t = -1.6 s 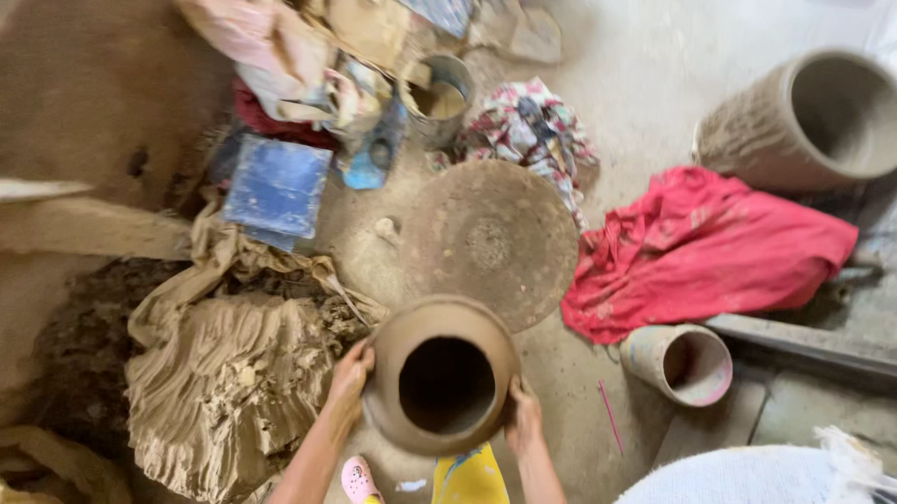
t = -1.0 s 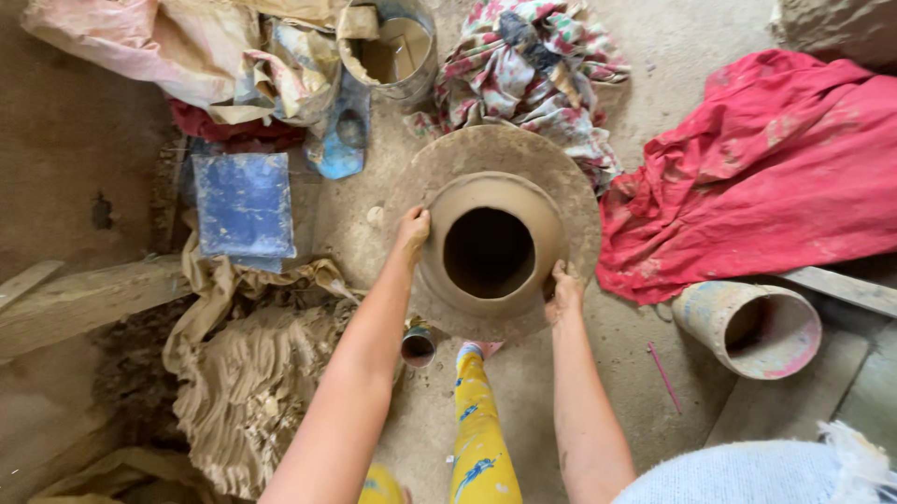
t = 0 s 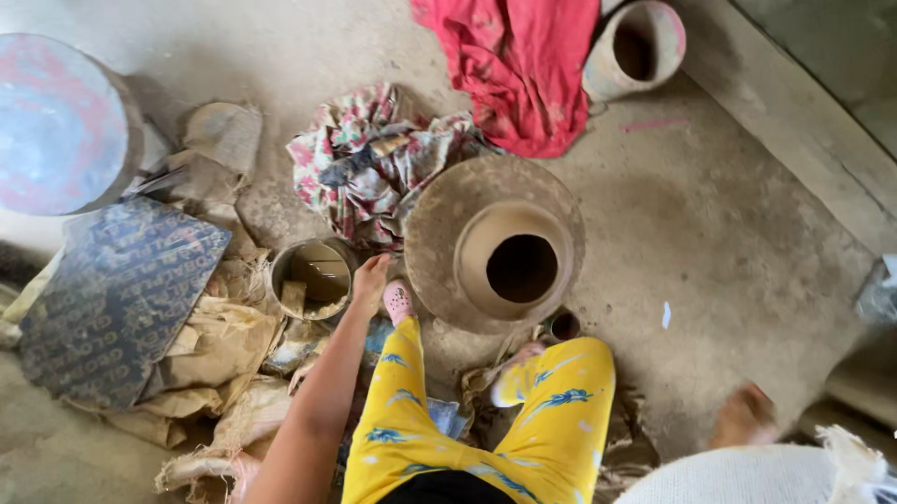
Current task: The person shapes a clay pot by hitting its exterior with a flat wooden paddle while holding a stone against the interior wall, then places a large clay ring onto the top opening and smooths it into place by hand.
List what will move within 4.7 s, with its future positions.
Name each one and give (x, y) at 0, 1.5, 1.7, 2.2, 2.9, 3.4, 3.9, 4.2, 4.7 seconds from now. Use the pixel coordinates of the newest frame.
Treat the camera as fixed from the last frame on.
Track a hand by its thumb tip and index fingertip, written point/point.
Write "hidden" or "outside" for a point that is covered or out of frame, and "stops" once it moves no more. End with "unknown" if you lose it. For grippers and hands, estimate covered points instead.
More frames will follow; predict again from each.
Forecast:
round clay pot: (514, 259) (507, 176) (502, 180) (497, 197) (477, 183) (492, 192) (514, 194) (533, 203) (527, 209)
flat wooden paddle: hidden hidden hidden hidden hidden hidden (593, 345) (535, 370) (561, 351)
left hand: (391, 257)/(392, 256) (417, 193)/(430, 185) (411, 204)/(422, 196) (421, 206)/(421, 196) (415, 210)/(419, 197) (419, 209)/(425, 197) (437, 227)/(435, 214) (447, 204)/(438, 196) (451, 219)/(458, 212)
right hand: (654, 343)/(657, 341) (534, 243)/(541, 228) (533, 245)/(538, 229) (558, 320)/(560, 312) (538, 270)/(538, 273) (538, 289)/(538, 293) (558, 336)/(562, 334) (505, 377)/(542, 370) (512, 358)/(542, 351)

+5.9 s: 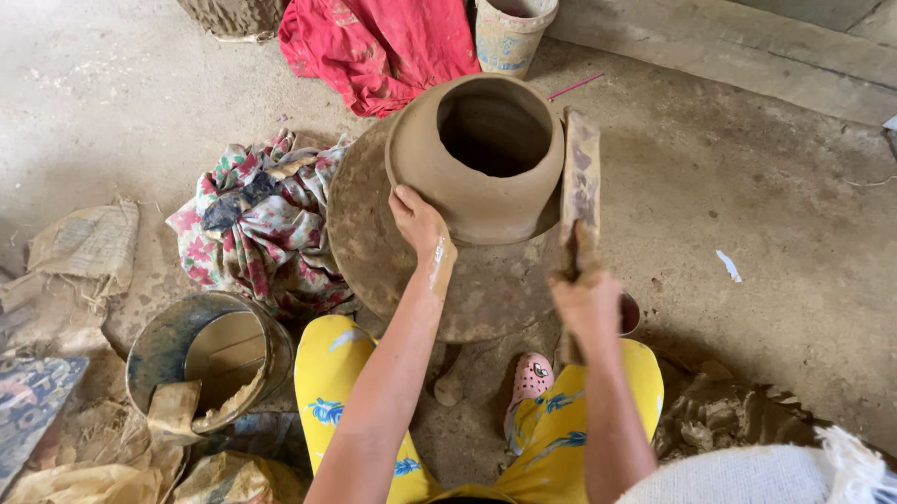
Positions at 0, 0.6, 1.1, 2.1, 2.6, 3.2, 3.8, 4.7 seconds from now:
round clay pot: (476, 160) (483, 161) (470, 161) (467, 153) (466, 151) (461, 146) (466, 148) (454, 145)
flat wooden paddle: (579, 224) (657, 203) (583, 218) (566, 214) (602, 192) (561, 206) (657, 169) (557, 207)
left hand: (401, 187)/(403, 181) (383, 175)/(377, 171) (400, 192)/(387, 181) (392, 190)/(386, 182) (383, 192)/(373, 186) (385, 186)/(381, 177) (373, 177)/(370, 170) (399, 204)/(390, 195)
right hand: (571, 281)/(599, 228) (598, 272)/(636, 219) (574, 276)/(594, 220) (561, 264)/(584, 224) (590, 236)/(613, 195) (560, 258)/(588, 212) (605, 243)/(648, 199) (552, 263)/(577, 211)

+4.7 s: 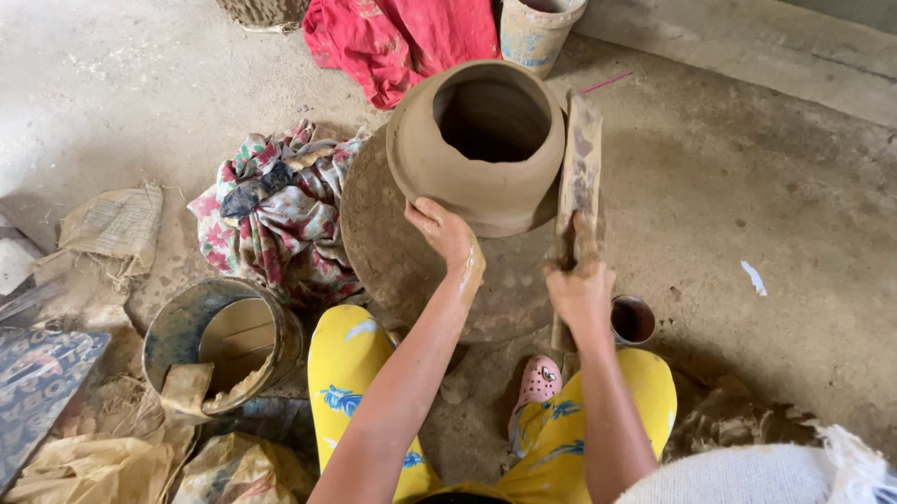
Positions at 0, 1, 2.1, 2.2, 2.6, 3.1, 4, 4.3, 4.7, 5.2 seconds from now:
round clay pot: (476, 148) (479, 152) (480, 161) (483, 160) (479, 165) (475, 161) (481, 166) stops
flat wooden paddle: (577, 213) (664, 178) (634, 195) (681, 177) (672, 190) (580, 227) (646, 200) (594, 228) (606, 225) (671, 198)
left hand: (420, 204)/(411, 195) (414, 204)/(411, 196) (417, 216)/(413, 208) (425, 221)/(421, 212) (406, 212)/(403, 204) (423, 224)/(420, 210) (417, 217)/(421, 211) (428, 224)/(429, 222) stops
right hand: (570, 269)/(598, 218) (604, 254)/(652, 201) (608, 254)/(645, 210) (601, 257)/(637, 210) (597, 261)/(620, 230) (583, 278)/(609, 226) (616, 270)/(658, 217) (579, 281)/(608, 231) (594, 280)/(621, 231) (625, 267)/(668, 221)

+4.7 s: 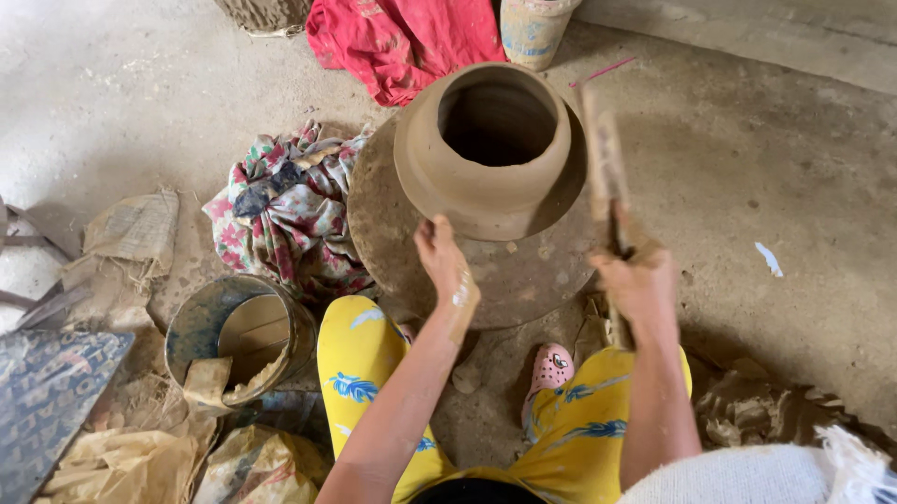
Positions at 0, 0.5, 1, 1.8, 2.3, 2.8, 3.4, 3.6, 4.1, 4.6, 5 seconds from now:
flat wooden paddle: (610, 207) (676, 176) (598, 217) (585, 212) (599, 219) (647, 203) (583, 212) (657, 194) (595, 215) (601, 200) (624, 195)
left hand: (434, 218)/(424, 214) (429, 215)/(428, 212) (452, 226)/(449, 228) (446, 222)/(440, 220) (439, 215)/(435, 209) (448, 225)/(440, 220) (437, 214)/(430, 207) (445, 220)/(439, 216) (435, 210)/(428, 205) (450, 217)/(437, 217) (442, 208)/(436, 202)
right hand: (599, 264)/(626, 213) (630, 250)/(673, 200) (578, 270)/(616, 220) (577, 273)/(614, 223) (587, 273)/(615, 223) (614, 259)/(650, 219) (582, 269)/(609, 221) (616, 258)/(646, 221) (573, 270)/(611, 222) (589, 248)/(614, 200) (608, 239)/(637, 189)

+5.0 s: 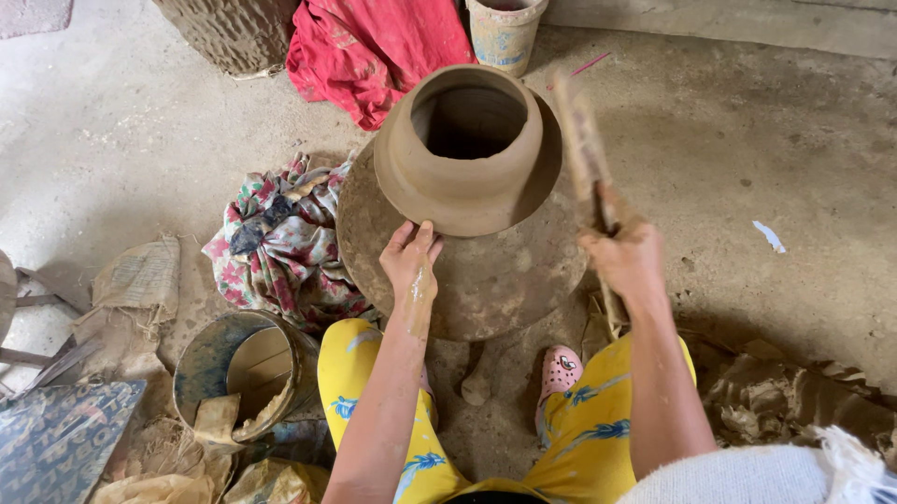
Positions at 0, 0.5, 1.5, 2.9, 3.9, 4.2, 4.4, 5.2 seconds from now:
round clay pot: (465, 151) (462, 153) (452, 150) (448, 167) (442, 177) (440, 180) (453, 184) (455, 176)
flat wooden paddle: (596, 196) (640, 155) (567, 188) (564, 218) (599, 190) (546, 215) (606, 192) (549, 238)
round pottery turntable: (467, 223) (464, 225) (460, 223) (437, 242) (432, 244) (432, 246) (438, 249) (436, 237)
left hand: (425, 225)/(420, 219) (418, 225)/(414, 220) (448, 233)/(437, 231) (416, 221)/(411, 221) (419, 235)/(412, 238) (433, 240)/(422, 247) (421, 236)/(416, 239) (414, 236)/(415, 236)
right hand: (586, 240)/(608, 188) (600, 224)/(638, 176) (563, 238)/(583, 186) (548, 256)/(584, 213) (562, 257)/(591, 206) (549, 256)/(567, 202) (556, 262)/(589, 206) (547, 265)/(580, 208)

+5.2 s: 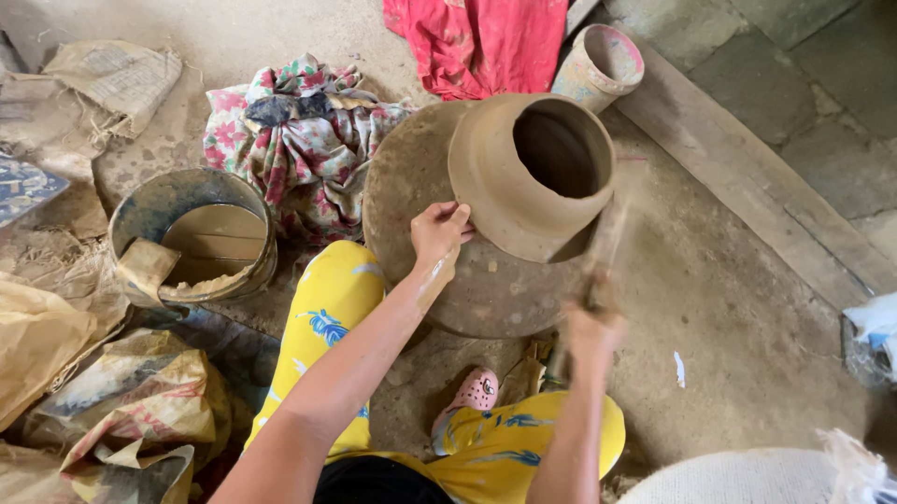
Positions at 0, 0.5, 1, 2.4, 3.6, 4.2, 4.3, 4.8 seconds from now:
round clay pot: (531, 176) (529, 176) (530, 139) (585, 149) (596, 147) (582, 147) (578, 144) (575, 140)
flat wooden paddle: (597, 273) (606, 260) (641, 249) (513, 235) (505, 220) (520, 261) (493, 231) (500, 226)
round pottery turntable: (481, 218) (479, 219) (492, 193) (565, 225) (571, 233) (564, 230) (559, 227) (556, 227)
left hand: (465, 206)/(461, 206) (484, 228)/(477, 229) (475, 192)/(448, 178) (552, 205)/(592, 142) (551, 211)/(603, 140) (531, 182)/(587, 101) (518, 188)/(570, 115) (538, 198)/(569, 127)
right hand: (586, 295)/(636, 263) (588, 299)/(619, 268) (586, 285)/(628, 267) (489, 241)/(485, 240) (472, 240)/(504, 238) (472, 244)/(469, 241) (461, 237)/(456, 236) (459, 227)/(449, 227)

